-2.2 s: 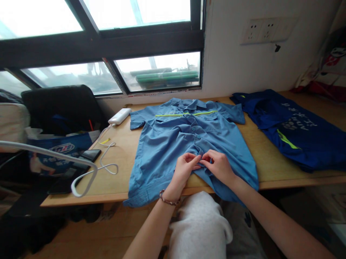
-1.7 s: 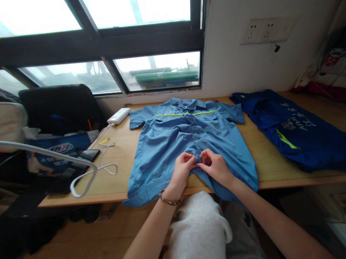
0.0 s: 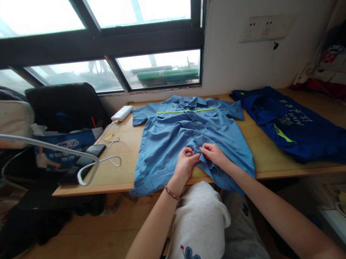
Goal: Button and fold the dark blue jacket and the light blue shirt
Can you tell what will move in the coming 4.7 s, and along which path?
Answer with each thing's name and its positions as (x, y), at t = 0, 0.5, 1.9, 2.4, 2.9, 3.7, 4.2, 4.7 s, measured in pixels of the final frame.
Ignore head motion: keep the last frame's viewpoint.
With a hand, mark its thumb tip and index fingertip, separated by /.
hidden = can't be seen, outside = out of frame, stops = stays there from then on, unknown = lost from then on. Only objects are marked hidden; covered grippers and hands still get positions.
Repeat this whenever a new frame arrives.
light blue shirt: (193, 135) (194, 135) (202, 138) (202, 149) (202, 162) (198, 152) stops
left hand: (201, 154)/(192, 151) (202, 155)/(193, 153) (133, 196)/(136, 192) unknown
right hand: (200, 148)/(204, 155) (201, 149)/(203, 151) (303, 172)/(300, 155) unknown

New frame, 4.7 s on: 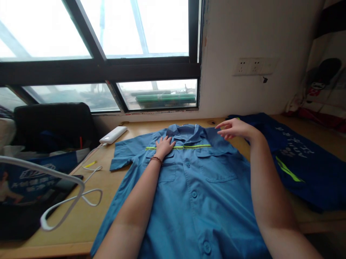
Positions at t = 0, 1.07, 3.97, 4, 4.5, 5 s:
light blue shirt: (194, 190) (195, 191) (193, 187) (193, 185) (200, 166) (200, 184)
right hand: (220, 129)/(219, 125) (206, 140)/(209, 136) unknown

